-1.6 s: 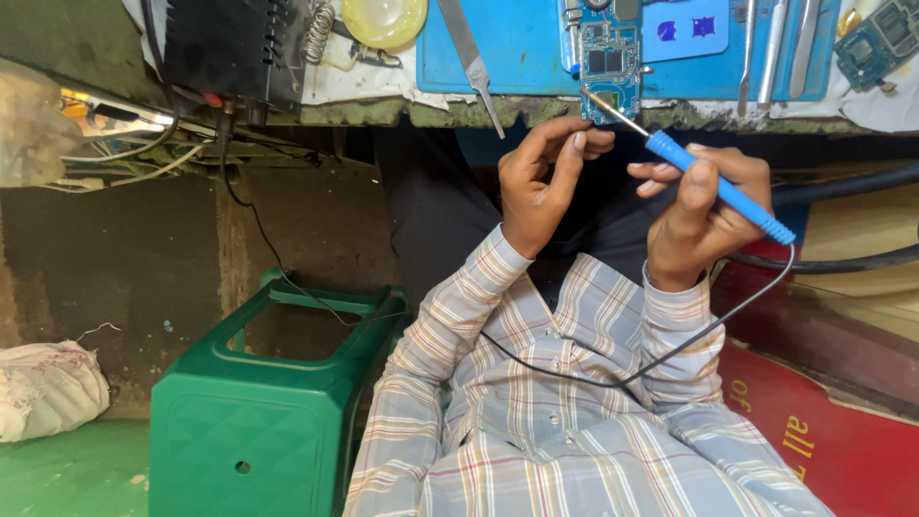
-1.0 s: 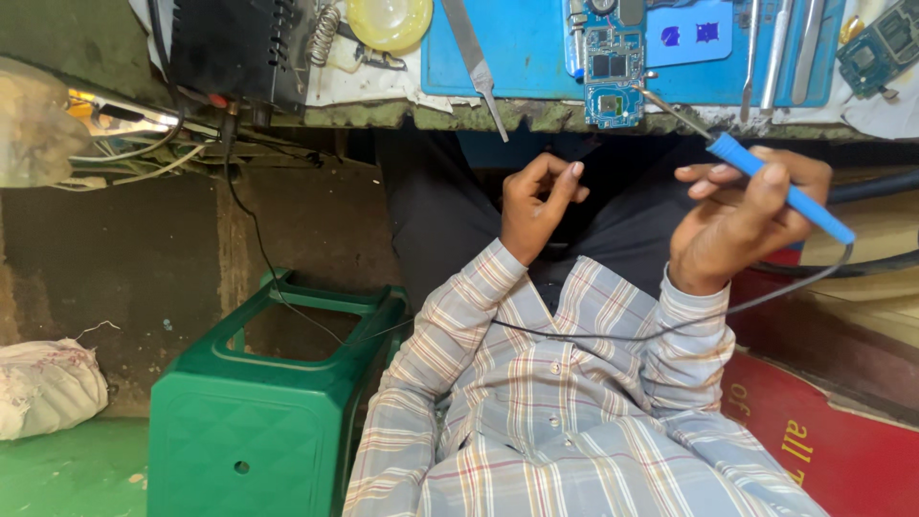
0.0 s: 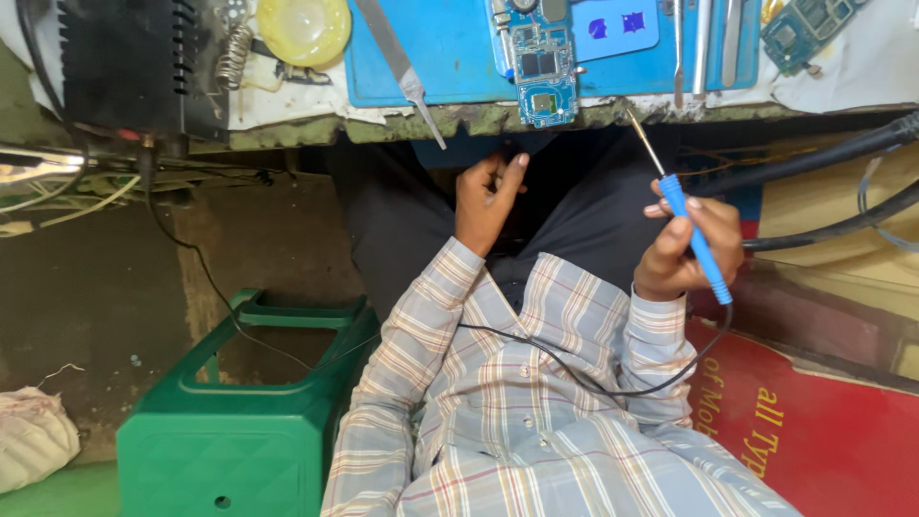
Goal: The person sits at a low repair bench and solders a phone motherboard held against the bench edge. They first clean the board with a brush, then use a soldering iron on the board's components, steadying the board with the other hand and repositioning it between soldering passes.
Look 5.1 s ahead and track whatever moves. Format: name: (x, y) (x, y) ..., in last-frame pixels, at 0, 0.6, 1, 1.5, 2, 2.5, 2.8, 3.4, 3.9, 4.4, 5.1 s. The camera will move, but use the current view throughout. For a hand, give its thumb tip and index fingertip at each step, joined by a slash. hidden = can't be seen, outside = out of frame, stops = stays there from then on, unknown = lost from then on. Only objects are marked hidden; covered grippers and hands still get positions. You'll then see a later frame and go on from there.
blue-handled soldering iron: (681, 210) (677, 223) (663, 192) (671, 127) (670, 128) (668, 130) (671, 128) (667, 128) (667, 148) (700, 158) (703, 185)
left hand: (523, 160)/(511, 185) (523, 155)/(512, 182) (516, 145)/(507, 172) (512, 140)/(508, 158) stops
right hand: (680, 215)/(697, 199) (676, 235)/(691, 215) (694, 206)/(682, 186) (715, 117)/(685, 128) (716, 119)/(684, 133) (713, 119)/(685, 136) (714, 120)/(686, 133) (710, 121)/(685, 135) (706, 146)/(687, 144) (750, 158)/(707, 161) (730, 197)/(718, 179)

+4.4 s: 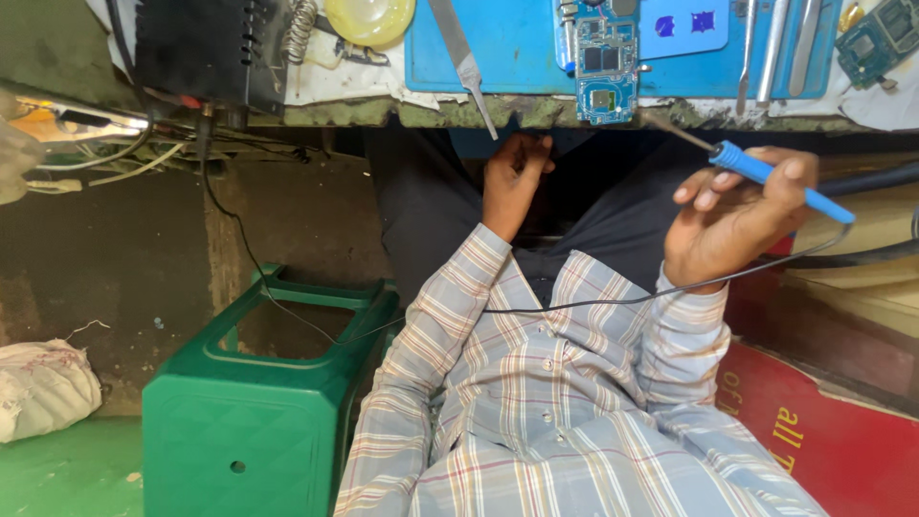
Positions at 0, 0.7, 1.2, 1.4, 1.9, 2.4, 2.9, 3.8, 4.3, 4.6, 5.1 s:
blue-handled soldering iron: (750, 168) (749, 196) (747, 206) (715, 203) (714, 164) (703, 152) (698, 151) (700, 153) (711, 149) (702, 147) (696, 151)
right hand: (805, 171)/(756, 172) (778, 211)/(766, 191) (779, 216)/(763, 202) (753, 211)/(736, 198) (761, 167)/(737, 157) (742, 150)/(720, 146) (737, 148)/(711, 150) (738, 149)/(714, 148) (753, 148)/(719, 146) (742, 146)/(712, 145) (731, 153)/(709, 149)

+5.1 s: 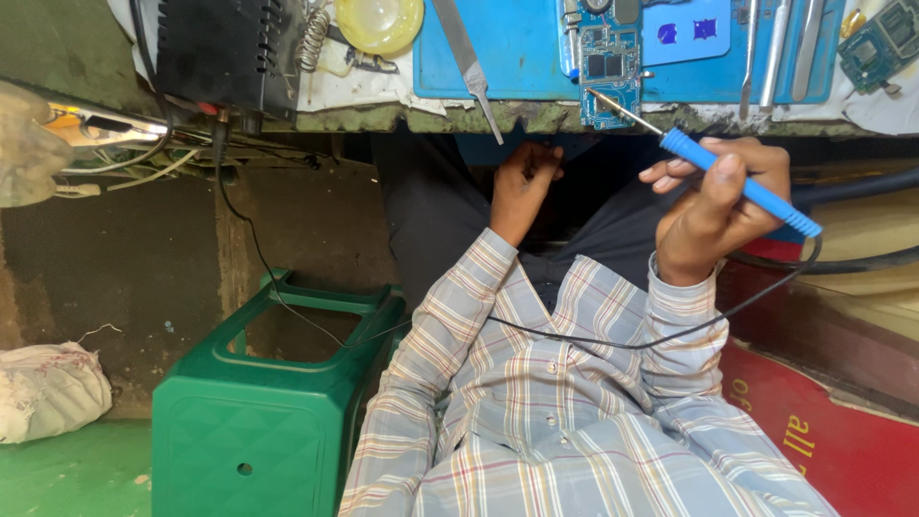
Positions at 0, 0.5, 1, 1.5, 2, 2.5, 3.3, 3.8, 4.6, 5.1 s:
blue-handled soldering iron: (701, 157) (692, 168) (725, 167) (742, 191) (729, 219) (741, 225) (748, 228) (746, 225) stops
blue phone motherboard: (609, 60) (609, 60) (609, 60) (609, 60) (609, 60) (598, 60) (597, 62) (597, 63) (589, 69) (589, 70)
left hand: (561, 148)/(554, 153) (562, 149)/(555, 150) (561, 149)/(555, 151) (560, 150)/(552, 154) (535, 149)/(539, 149) (569, 134)/(577, 131) (595, 140)/(604, 137) (590, 135)/(596, 143) (580, 141)/(589, 144) (582, 145)/(587, 150)
right hand: (736, 158)/(714, 155) (719, 169)/(713, 155) (760, 175)/(747, 160) (742, 198)/(754, 186) (736, 227)/(743, 205) (751, 232)/(758, 211) (759, 235)/(764, 214) (758, 234)/(761, 213) (749, 235)/(755, 215) (749, 234)/(755, 213)

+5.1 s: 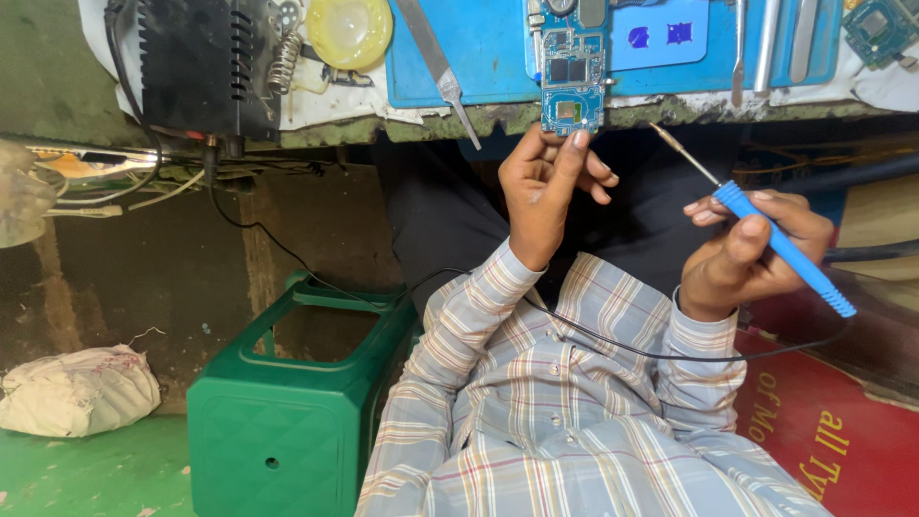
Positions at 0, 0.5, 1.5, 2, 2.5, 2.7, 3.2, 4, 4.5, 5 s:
blue-handled soldering iron: (750, 215) (746, 215) (738, 217) (732, 216) (716, 207) (716, 207) (702, 198) (669, 186) (656, 190) (664, 188)
blue phone motherboard: (572, 65) (572, 68) (571, 72) (571, 71) (575, 66) (578, 66) (580, 64) (591, 61) (591, 60) hidden
right hand: (757, 224)/(767, 201) (754, 222)/(763, 201) (743, 223)/(753, 203) (738, 223)/(747, 203) (717, 213)/(735, 191) (714, 214)/(735, 192) (693, 200)/(717, 175) (654, 183)/(673, 163) (643, 183)/(661, 164) (651, 183)/(671, 166)

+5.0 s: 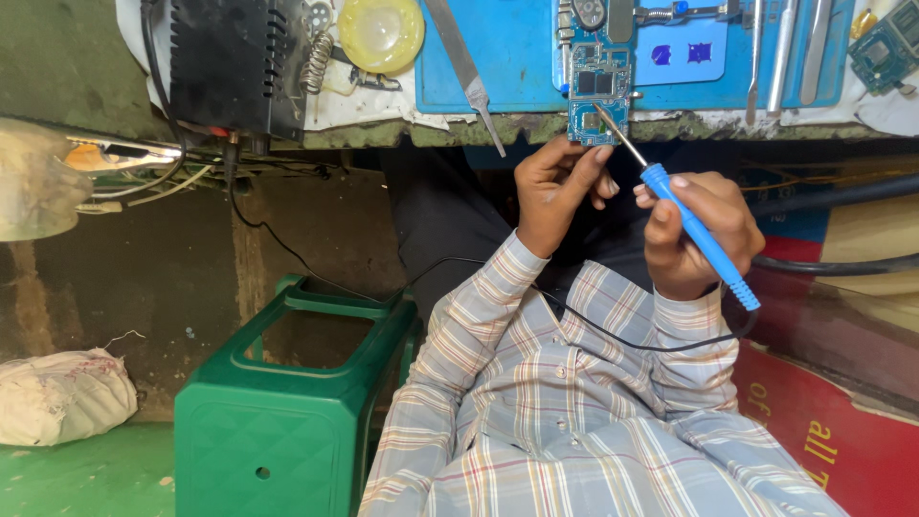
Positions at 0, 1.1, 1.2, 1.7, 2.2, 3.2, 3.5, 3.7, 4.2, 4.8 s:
blue-handled soldering iron: (673, 201) (677, 206) (680, 204) (687, 198) (690, 194) (698, 190) stops
right hand: (662, 195)/(680, 180) (665, 201)/(685, 184) (668, 199)/(686, 182) (678, 200)/(702, 176) (683, 194)/(702, 170) (690, 191)/(702, 170) (688, 192)/(699, 170) (693, 192)/(706, 169) stops

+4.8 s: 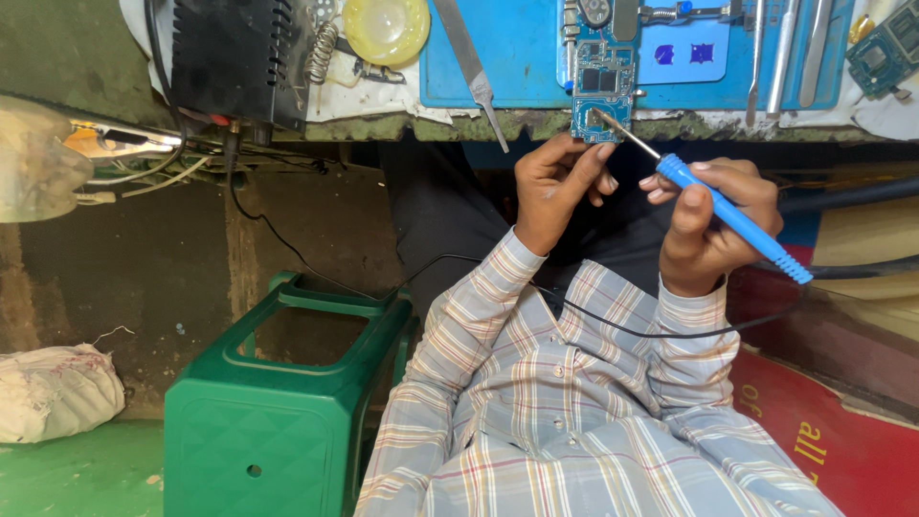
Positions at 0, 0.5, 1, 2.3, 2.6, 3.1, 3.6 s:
blue-handled soldering iron: (696, 191) (696, 191) (711, 175) (787, 91) (782, 96) (793, 123) (740, 155)
right hand: (692, 192)/(707, 170) (690, 192)/(703, 172) (710, 171)/(715, 159) (843, 78)/(788, 112) (840, 87)/(783, 122) (828, 116)/(774, 154) (744, 150)/(738, 148)

